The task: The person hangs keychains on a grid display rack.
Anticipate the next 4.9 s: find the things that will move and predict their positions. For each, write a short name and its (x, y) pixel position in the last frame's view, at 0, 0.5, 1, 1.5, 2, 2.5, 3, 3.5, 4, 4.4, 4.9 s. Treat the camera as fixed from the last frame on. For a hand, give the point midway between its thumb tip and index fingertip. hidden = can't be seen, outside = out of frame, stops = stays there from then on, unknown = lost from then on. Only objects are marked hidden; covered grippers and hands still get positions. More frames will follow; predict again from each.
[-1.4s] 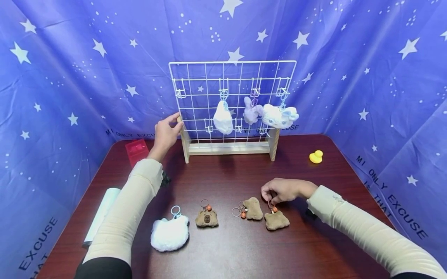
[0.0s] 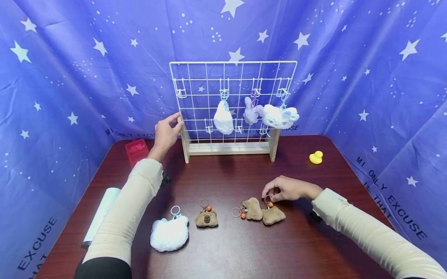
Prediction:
brown capybara plush keychain: (274, 215) (272, 210) (268, 198) (260, 186) (253, 177) (244, 168) (231, 156) (218, 143) (203, 133) (195, 126) (184, 120)
right hand: (271, 201) (272, 191) (271, 183) (267, 173) (260, 162) (249, 152) (234, 138) (220, 123) (205, 112) (195, 104) (184, 97)

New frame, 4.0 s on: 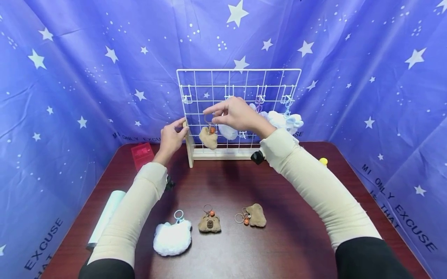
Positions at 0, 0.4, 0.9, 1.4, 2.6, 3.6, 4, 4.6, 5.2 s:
brown capybara plush keychain: (208, 137) (200, 130) (189, 124) (188, 123) stops
left hand: (190, 121) (190, 121) (189, 121) (190, 121) (189, 122) (179, 155) (180, 191) (179, 211) (182, 213)
right hand: (210, 117) (201, 109) (190, 102) (186, 101) (199, 107) (289, 115) (307, 118) (296, 125) (295, 128)

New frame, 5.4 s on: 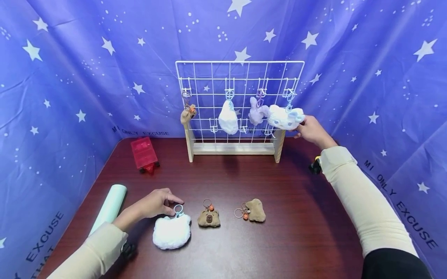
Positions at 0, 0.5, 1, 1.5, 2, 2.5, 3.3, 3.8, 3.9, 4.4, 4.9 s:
white cat plush keychain: (172, 231) (172, 231) (172, 231) (172, 231) (172, 231) (172, 230) (182, 204) (191, 188) (195, 181) (206, 167) (211, 155)
left hand: (181, 210) (180, 211) (179, 211) (179, 211) (179, 209) (180, 205) (185, 184) (192, 169) (195, 166) (208, 149) (214, 138)
right hand: (296, 124) (296, 120) (295, 121) (294, 124) (287, 134) stops

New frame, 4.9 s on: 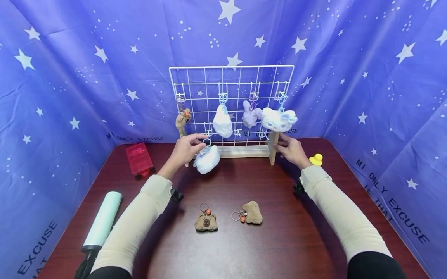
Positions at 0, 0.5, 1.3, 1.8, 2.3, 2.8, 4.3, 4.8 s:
left hand: (209, 141) (212, 138) (206, 141) (203, 151) (205, 173) (206, 197) (207, 209) (208, 208)

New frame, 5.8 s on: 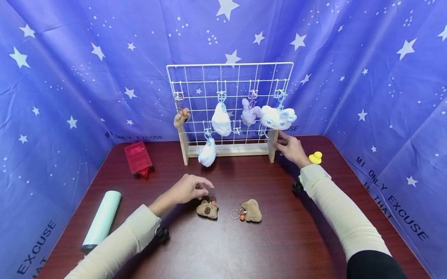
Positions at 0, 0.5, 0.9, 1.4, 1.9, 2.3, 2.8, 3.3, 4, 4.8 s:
brown capybara plush keychain: (207, 209) (217, 191) (223, 181) (234, 168) (238, 158) (239, 155) (238, 151) (238, 145) stops
left hand: (213, 192) (219, 179) (226, 166) (236, 153) (240, 144) (241, 138) (240, 136) (237, 139) (235, 159) (238, 210)

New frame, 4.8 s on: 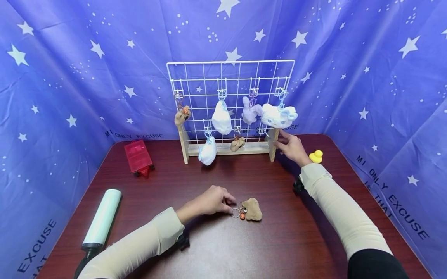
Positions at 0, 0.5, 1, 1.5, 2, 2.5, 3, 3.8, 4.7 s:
brown capybara plush keychain: (251, 209) (251, 209) (252, 209) (252, 209) (252, 210) (252, 210) (251, 210) (251, 206) (254, 192)
left hand: (238, 209) (239, 214) (240, 215) (238, 214) (239, 213) (241, 211) (243, 202) (249, 190) (260, 179)

